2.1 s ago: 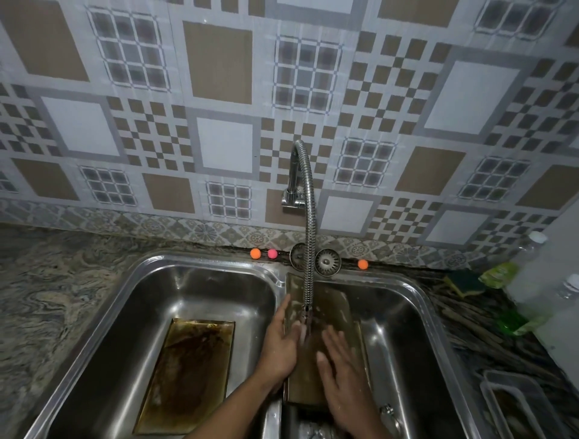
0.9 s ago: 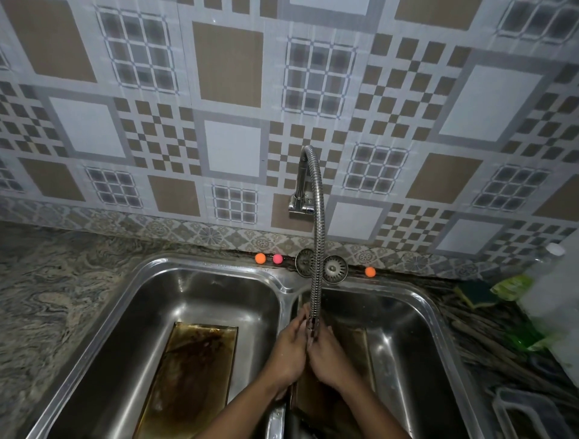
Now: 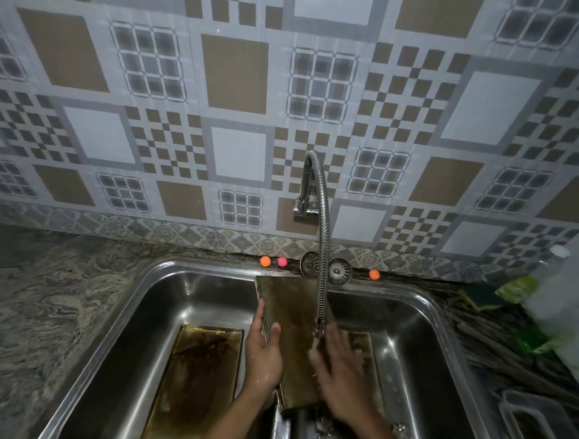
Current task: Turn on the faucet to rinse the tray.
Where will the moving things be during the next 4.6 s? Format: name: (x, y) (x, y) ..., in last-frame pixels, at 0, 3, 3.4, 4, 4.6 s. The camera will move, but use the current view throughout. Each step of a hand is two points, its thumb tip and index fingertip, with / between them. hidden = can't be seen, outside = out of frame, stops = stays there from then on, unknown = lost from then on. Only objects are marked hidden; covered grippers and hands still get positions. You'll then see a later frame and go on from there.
stained metal baking tray: (295, 340) (356, 365) stops
dark stained metal baking tray: (195, 382) (198, 376) (190, 363) (293, 356) (304, 371)
left hand: (280, 322)/(267, 295) (167, 391)/(162, 394) (153, 388)/(151, 381) (270, 362)/(259, 336) (304, 366)/(295, 361)
right hand: (315, 349)/(327, 322) (226, 386)/(230, 383) (221, 370)/(222, 364) (328, 351)/(330, 329) (327, 361)/(333, 323)

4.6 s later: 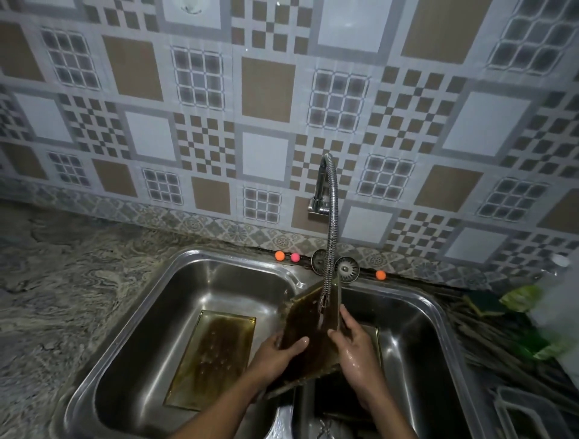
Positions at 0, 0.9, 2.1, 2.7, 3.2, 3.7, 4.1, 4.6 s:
dark stained metal baking tray: (309, 335) (315, 355) (313, 318) (314, 323) (310, 336) (306, 349) (303, 359) (318, 360)
left hand: (310, 339)/(302, 337) (313, 356)/(286, 328) (306, 312)/(304, 311) (319, 315)/(330, 322) unknown
right hand: (330, 333)/(337, 303) (316, 325)/(320, 312) (333, 305)/(326, 286) (336, 329)/(315, 323) unknown

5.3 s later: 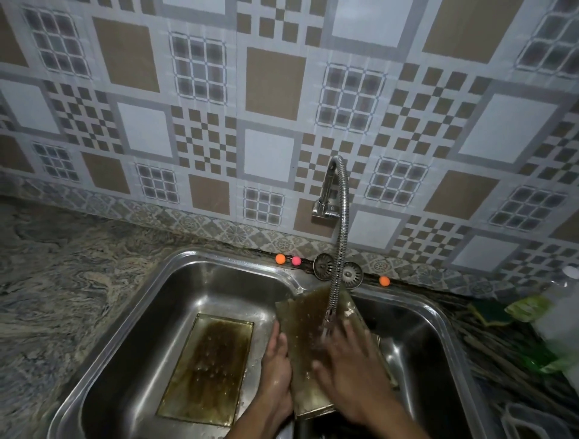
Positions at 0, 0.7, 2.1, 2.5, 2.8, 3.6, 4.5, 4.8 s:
dark stained metal baking tray: (321, 351) (317, 352) (363, 367) (355, 376) (354, 374) (364, 364) stops
golden stained metal baking tray: (207, 368) (207, 368) (207, 368) (207, 368) (207, 368) (214, 366) (297, 355) (310, 361)
left hand: (287, 334)/(281, 315) (282, 323)/(287, 309) (329, 367)/(329, 351) (342, 382)/(335, 375) (351, 361)/(339, 357) (185, 369)/(179, 373) (285, 378)/(279, 355) (303, 386)/(291, 357)
right hand: (312, 354)/(320, 333) (315, 318)/(329, 295) (396, 373)/(395, 357) (387, 380)/(381, 384) (382, 369)/(376, 369) (233, 372)/(241, 373) (339, 352)/(338, 348) (328, 362)/(323, 349)

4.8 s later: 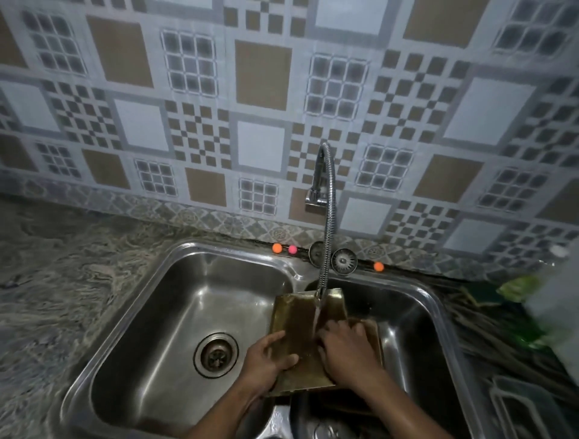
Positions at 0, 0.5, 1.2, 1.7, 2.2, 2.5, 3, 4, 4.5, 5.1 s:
golden stained metal baking tray: (306, 342) (292, 340) (321, 349) (326, 322) (332, 318) (314, 329) (300, 306) (324, 329) (303, 330) (308, 328)
left hand: (298, 363)/(286, 338) (284, 364)/(270, 346) (315, 370)/(296, 337) (292, 328)/(296, 310) (298, 329)/(294, 309) (284, 337)/(281, 311) (295, 322)/(268, 301) (304, 332)/(290, 304) (279, 337)/(270, 319) (279, 339)/(278, 321)
right hand: (320, 340)/(316, 329) (296, 327)/(292, 310) (292, 325)/(290, 323) (312, 360)/(302, 364) (306, 320)/(302, 295) (290, 303)/(291, 294) (340, 309)/(341, 281) (338, 335)/(357, 315) (302, 309)/(320, 288) (283, 333)/(280, 311)

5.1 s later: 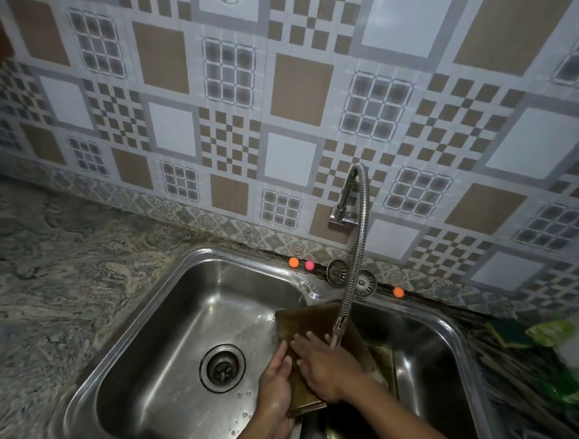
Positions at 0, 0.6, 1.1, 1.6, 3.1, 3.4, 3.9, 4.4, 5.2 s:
golden stained metal baking tray: (324, 355) (335, 350) (324, 336) (361, 324) (332, 357) (309, 336) (338, 346) (377, 377) (368, 393)
left hand: (292, 363)/(292, 343) (297, 344)/(302, 328) (313, 348)/(295, 321) (352, 351)/(359, 341) (317, 354)/(320, 333) (290, 340)/(293, 316) (314, 343)/(315, 320) (344, 387)/(348, 367) (348, 396)/(338, 369)
right hand: (298, 358)/(295, 332) (311, 347)/(312, 324) (365, 341)/(350, 338) (355, 353)/(349, 336) (360, 362)/(376, 331) (333, 360)/(349, 328) (360, 369)/(372, 348) (413, 401)/(409, 382) (402, 427)/(398, 408)

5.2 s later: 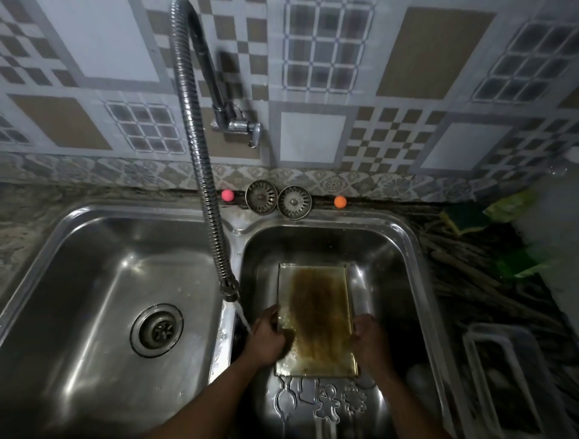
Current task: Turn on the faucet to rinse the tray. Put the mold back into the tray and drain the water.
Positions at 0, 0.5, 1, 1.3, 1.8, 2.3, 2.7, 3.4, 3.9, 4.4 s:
metal cookie cutter molds: (321, 398) (321, 398) (321, 398) (321, 398) (321, 398) (321, 398) (332, 400) (343, 409) (326, 321) (317, 315)
chrome faucet lever handle: (255, 135) (255, 135) (251, 134) (257, 112) stops
left hand: (289, 331)/(279, 304) (279, 307)/(260, 299) (240, 302)/(227, 277) (235, 297)/(233, 275) (253, 314)/(253, 300) (296, 426)/(297, 406) (318, 394)/(298, 388) (302, 422)/(300, 401) (308, 336)/(305, 335) (292, 314)/(272, 299)
right hand: (353, 340)/(348, 323) (305, 236)/(303, 231) (259, 152)/(255, 143) (258, 111)/(261, 107) (315, 236)/(316, 230) (332, 421)/(357, 380) (351, 391)/(366, 374) (364, 394)/(370, 373) (340, 333)/(330, 300) (343, 300)/(352, 302)

